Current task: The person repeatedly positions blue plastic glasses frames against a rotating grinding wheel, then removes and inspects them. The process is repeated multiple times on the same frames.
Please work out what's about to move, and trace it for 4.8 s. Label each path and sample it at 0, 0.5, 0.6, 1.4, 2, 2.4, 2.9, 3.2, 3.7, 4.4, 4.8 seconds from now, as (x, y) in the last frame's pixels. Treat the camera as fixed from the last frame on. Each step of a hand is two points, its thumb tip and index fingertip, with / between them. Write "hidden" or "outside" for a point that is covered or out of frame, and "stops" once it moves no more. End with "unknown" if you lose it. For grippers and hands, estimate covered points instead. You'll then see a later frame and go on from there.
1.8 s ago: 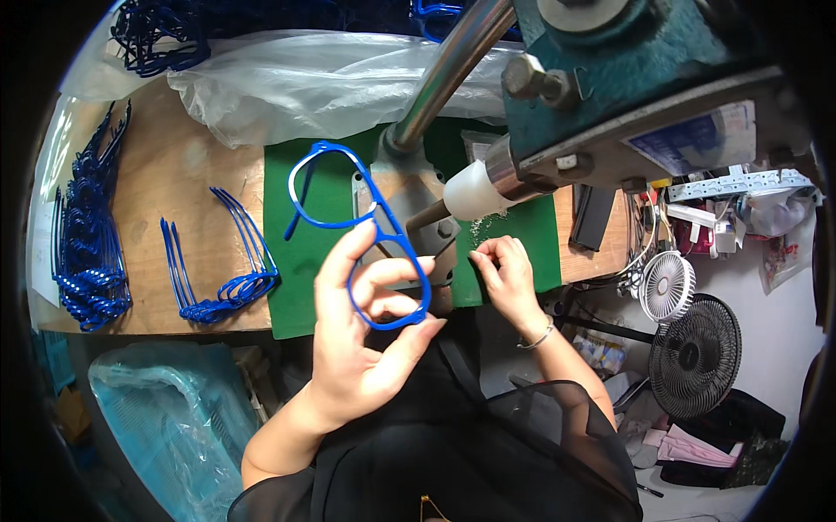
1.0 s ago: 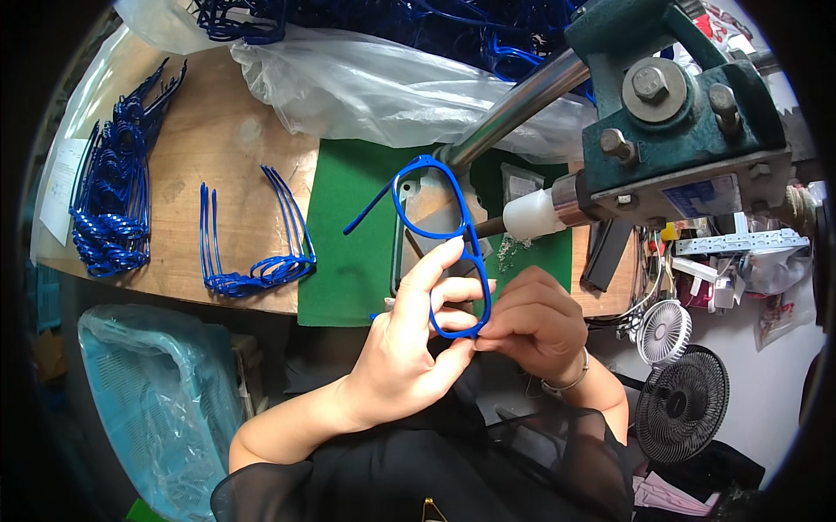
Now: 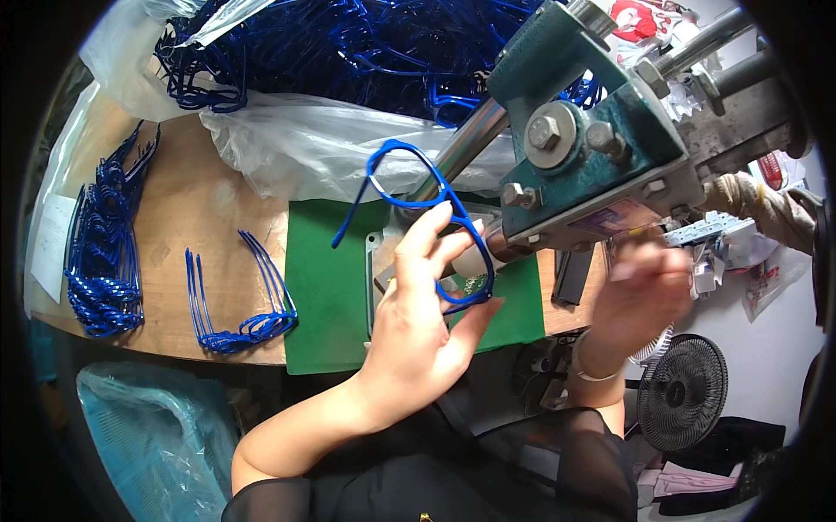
blue glasses frame: (441, 211) (461, 194) (455, 196) (395, 255) (381, 312) (422, 365) (437, 378) (437, 386) (441, 386) (451, 389) (471, 312)
cloth-wrapped press lever: (764, 209) (731, 309) (722, 305) (757, 204) stops
left hand: (483, 306)/(443, 204) (510, 272)/(470, 196) (507, 276)/(472, 199) (444, 343)/(391, 240) (418, 370)/(365, 277) (425, 357)/(417, 332) (445, 394)/(448, 352) (448, 411)/(453, 368) (452, 418)/(452, 368) (457, 414)/(459, 367) (489, 295)/(472, 251)
right hand: (686, 287)/(662, 269) (744, 455)/(764, 400) (709, 486)/(726, 428) (471, 329)/(474, 304) (479, 313)/(481, 311) (479, 317)/(481, 313) (481, 318)/(486, 315) (455, 368)/(462, 362) (456, 375)/(462, 362) (467, 370)/(470, 357) (554, 287)/(554, 277)

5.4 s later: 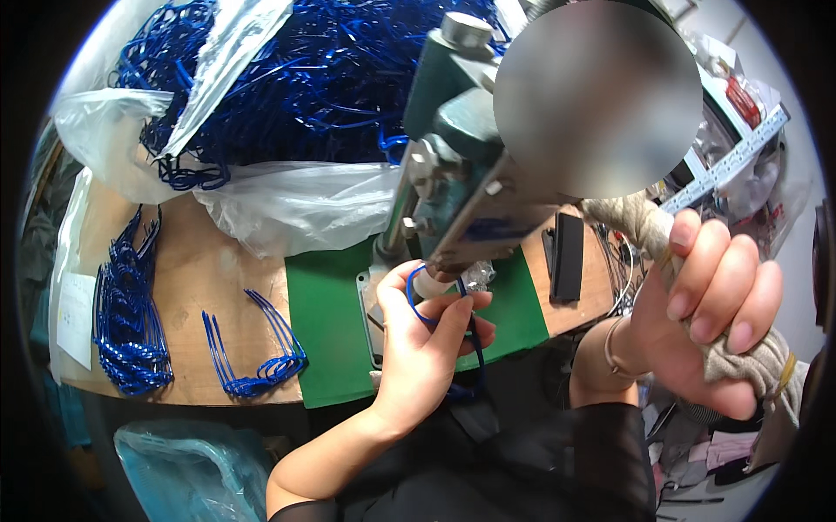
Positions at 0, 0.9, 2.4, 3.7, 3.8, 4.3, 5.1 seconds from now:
blue glasses frame: (455, 324) (398, 356) hidden hidden hidden hidden hidden
blue glasses frame: hidden hidden hidden (233, 285) (241, 276) (345, 300) (386, 317)
cloth-wrapped press lever: (692, 281) (698, 159) stops
left hand: (462, 297)/(430, 267) (405, 337)/(393, 300) (193, 192)/(195, 188) (182, 293)/(199, 311) (200, 301)/(216, 325) (372, 350)/(323, 304) (425, 392)/(374, 318)
right hand: (707, 450)/(734, 349) (496, 305)/(493, 294) (470, 327)/(469, 326) (475, 331)/(478, 327) (475, 329)/(477, 325) (472, 331)/(475, 326) (424, 384)/(429, 370)

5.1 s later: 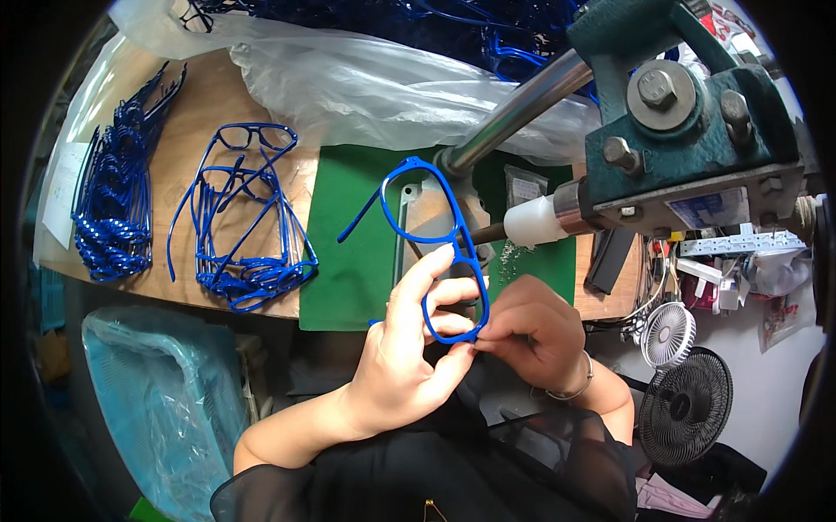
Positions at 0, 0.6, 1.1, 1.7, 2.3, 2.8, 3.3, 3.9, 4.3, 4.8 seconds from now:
blue glasses frame: (451, 248) (458, 246) (466, 253) (466, 250) (473, 190) (514, 151) (521, 150) (429, 239) (447, 322) (462, 355)
cloth-wrapped press lever: (799, 209) (799, 209) (799, 209) (799, 209) (799, 209) (790, 313) hidden (808, 214) hidden hidden
left hand: (464, 351)/(440, 245) (468, 352)/(445, 241) (467, 354)/(454, 252) (468, 353)/(457, 248) (509, 308)/(473, 186) (556, 249)/(521, 164) (545, 259)/(526, 153) (467, 338)/(416, 229) (436, 304)/(444, 304) (471, 373)/(479, 322)
right hand: (470, 343)/(485, 330) (473, 340)/(485, 329) (476, 351)/(485, 335) (475, 353)/(485, 337) (588, 298)/(585, 285) unknown

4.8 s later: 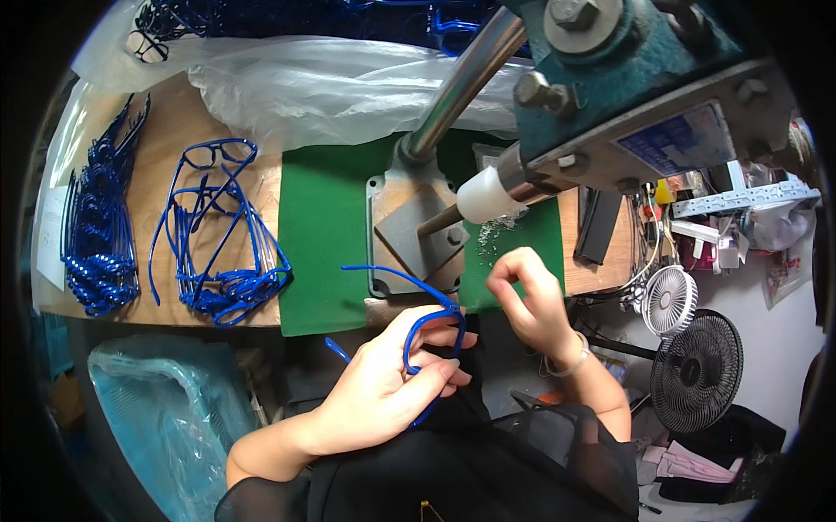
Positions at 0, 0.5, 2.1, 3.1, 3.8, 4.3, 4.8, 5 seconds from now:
blue glasses frame: (439, 346) (433, 350) (491, 265) (424, 294) (274, 322) hidden hidden hidden
blue glasses frame: (206, 200) (206, 200) (206, 200) (206, 200) (206, 200) (205, 205) (242, 180) (239, 188)
tangled blue glasses frames: (217, 159) (217, 159) (217, 159) (217, 159) (217, 159) (217, 159) (224, 143) (227, 149)
small stack of nested blue glasses frames: (232, 290) (232, 290) (232, 290) (232, 290) (232, 290) (214, 294) (223, 375) (95, 239)
left hand: (449, 365)/(454, 310) (448, 388)/(450, 331) (516, 227)/(487, 180) (440, 260)/(415, 209) (297, 339)/(306, 316) (268, 297)/(250, 273) (223, 403)/(228, 387) (118, 265)/(115, 244)
right hand: (487, 288)/(493, 282) (453, 333)/(457, 326) unknown

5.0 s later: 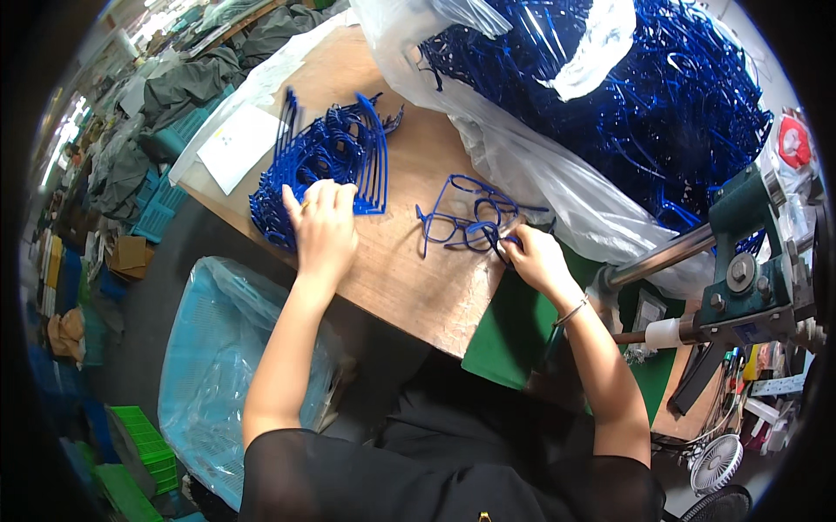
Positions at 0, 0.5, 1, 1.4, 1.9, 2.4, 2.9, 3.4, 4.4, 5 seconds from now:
blue glasses frame: (468, 235) (476, 236) (601, 211) (571, 408) (592, 330) (608, 336) (610, 346) (616, 349) (661, 285) (666, 285)
tangled blue glasses frames: (481, 202) (489, 213) (536, 234) (542, 245) stops
left hand: (341, 224)/(350, 207) (315, 202)/(319, 188) (528, 267)/(514, 232) (533, 376)/(530, 375) (565, 388)/(547, 336) (593, 410)/(579, 313) (581, 418)/(606, 335) (589, 419)/(611, 349) (668, 354)/(665, 287) (657, 357)/(669, 290)
right hand: (502, 246)/(513, 244) (499, 260)/(497, 263) (629, 241)/(606, 245) (575, 401)/(579, 394) (612, 385)/(613, 384) (612, 380)/(615, 382) (589, 415)/(605, 407) (592, 422)/(607, 410) unknown

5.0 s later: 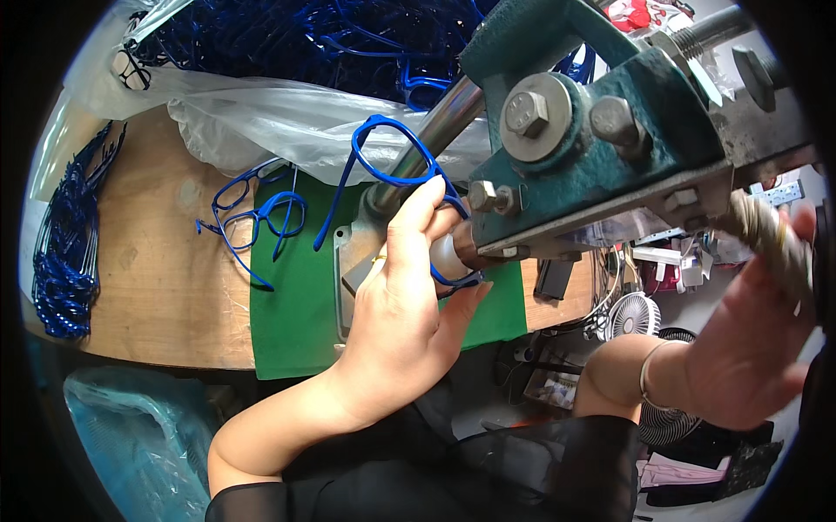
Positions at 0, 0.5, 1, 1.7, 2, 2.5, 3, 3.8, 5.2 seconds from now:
blue glasses frame: (428, 189) (412, 216) (430, 187) (428, 183) (366, 262) (360, 299) (420, 375) (405, 388) (436, 325)
cloth-wrapped press lever: (777, 241) (772, 207) (750, 272) (765, 229) (769, 215) stops
left hand: (467, 286)/(439, 194) (460, 315)/(412, 199) (489, 272)/(447, 186) (471, 276)/(433, 186) (424, 354)/(365, 244) (411, 380)/(337, 273) (425, 390)/(424, 350) (419, 427)/(416, 370) (454, 312)/(433, 255)

